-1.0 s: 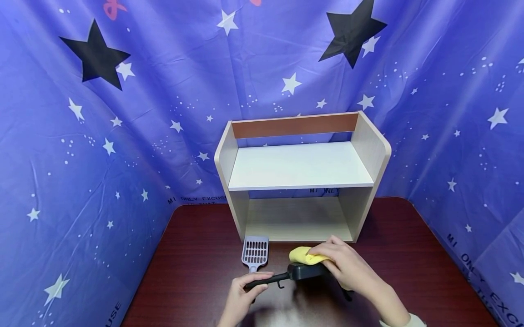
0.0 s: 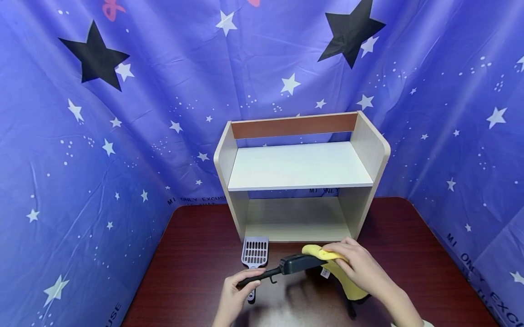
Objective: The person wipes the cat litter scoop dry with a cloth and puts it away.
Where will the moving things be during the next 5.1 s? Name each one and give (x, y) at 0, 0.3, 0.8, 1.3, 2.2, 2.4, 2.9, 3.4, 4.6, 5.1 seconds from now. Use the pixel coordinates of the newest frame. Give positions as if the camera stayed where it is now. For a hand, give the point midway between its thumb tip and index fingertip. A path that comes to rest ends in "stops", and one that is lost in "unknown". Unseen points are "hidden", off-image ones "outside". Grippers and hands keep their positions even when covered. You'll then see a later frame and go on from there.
black litter scoop: (286, 266) (284, 264) (279, 260) (275, 252) (288, 250) (289, 250) (289, 249) (290, 251) (286, 246) (286, 243)
yellow cloth: (334, 264) (337, 267) (340, 268) (337, 270) (327, 272) (328, 272) (330, 268) (331, 269) (322, 271) (315, 275)
left hand: (264, 279) (262, 278) (258, 275) (253, 271) (267, 274) (268, 275) (272, 279) (278, 284) (281, 279) (282, 275)
right hand: (332, 256) (335, 256) (343, 250) (345, 250) (334, 252) (334, 252) (335, 249) (335, 249) (329, 254) (321, 259)

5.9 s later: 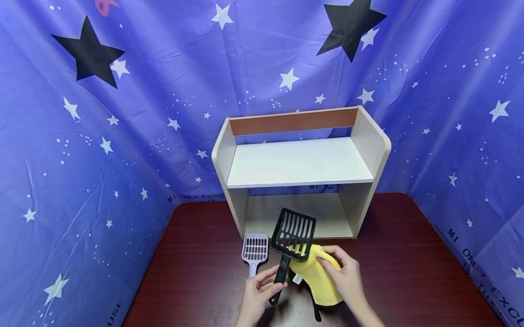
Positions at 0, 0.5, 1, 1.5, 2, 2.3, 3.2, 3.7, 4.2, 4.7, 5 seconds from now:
black litter scoop: (291, 245) (294, 251) (297, 254) (301, 256) (292, 244) (289, 242) (291, 244) (294, 248) (294, 252) stops
yellow cloth: (318, 274) (324, 271) (332, 266) (336, 259) (329, 267) (323, 269) (317, 271) (322, 269) (326, 267) (329, 265) (331, 264)
left hand: (284, 279) (286, 283) (288, 287) (289, 288) (285, 278) (285, 274) (287, 278) (287, 282) (285, 286) (283, 289) (282, 290)
right hand: (323, 257) (328, 251) (335, 244) (339, 239) (334, 250) (328, 255) (321, 254) (326, 252) (331, 248) (332, 246) (334, 245)

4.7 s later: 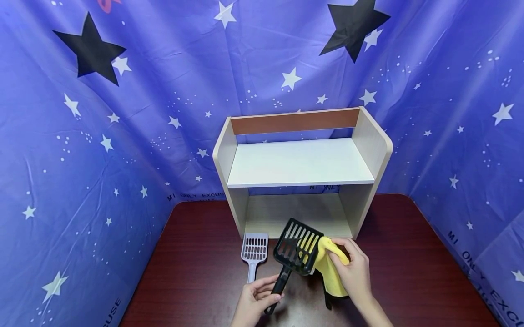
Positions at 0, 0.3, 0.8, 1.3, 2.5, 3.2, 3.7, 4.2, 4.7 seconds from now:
black litter scoop: (293, 255) (292, 256) (291, 257) (291, 252) (269, 211) (261, 194) (255, 182) (254, 172) (255, 166)
yellow cloth: (329, 266) (331, 264) (337, 259) (339, 262) (338, 269) (339, 272) (339, 272) (340, 275) (340, 277)
left hand: (283, 289) (281, 290) (279, 290) (279, 286) (262, 245) (256, 227) (253, 214) (252, 198) (252, 187)
right hand: (332, 247) (334, 246) (342, 243) (346, 246) (350, 253) (350, 256) (351, 257) stops

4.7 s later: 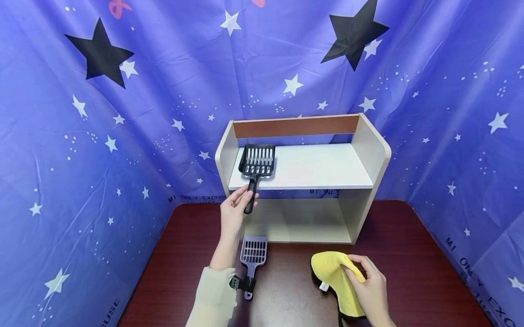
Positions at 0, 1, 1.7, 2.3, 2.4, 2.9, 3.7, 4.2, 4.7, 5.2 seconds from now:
left hand: (253, 189) (255, 180) (252, 190) (255, 195) (255, 194) (256, 197) (254, 215) (252, 232) (249, 249) (246, 261)

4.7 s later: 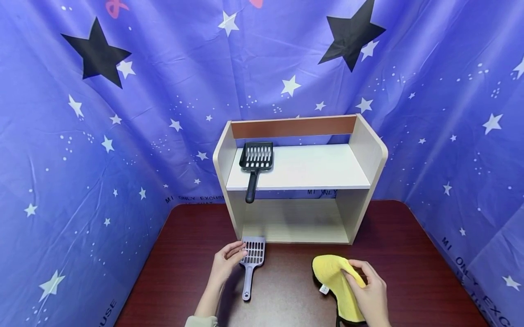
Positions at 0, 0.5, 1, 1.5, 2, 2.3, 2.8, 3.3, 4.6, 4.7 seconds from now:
left hand: (247, 249) (244, 261) (244, 268) (246, 272) (248, 275) (250, 276) (251, 279) (250, 280) (249, 276) (250, 275)

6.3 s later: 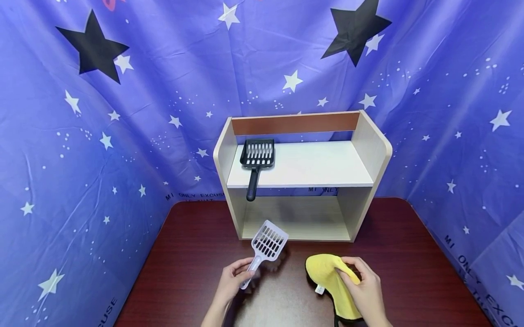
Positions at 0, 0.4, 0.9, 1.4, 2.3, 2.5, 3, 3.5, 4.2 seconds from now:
yellow cloth: (334, 282) (329, 282) (318, 284) (313, 286) (309, 288) (308, 288) (306, 288) stops
lavender litter scoop: (264, 248) (272, 252) (279, 257) (281, 262) (285, 266) (286, 267) (286, 267) (288, 268) (292, 268)
left hand: (257, 268) (258, 270) (258, 271) (261, 272) (265, 274) (266, 275) (268, 276) (273, 277) (278, 278)
right hand: (343, 267) (335, 267) (321, 271) (313, 271) (309, 270) (308, 269) (308, 269) (309, 266) (315, 263)

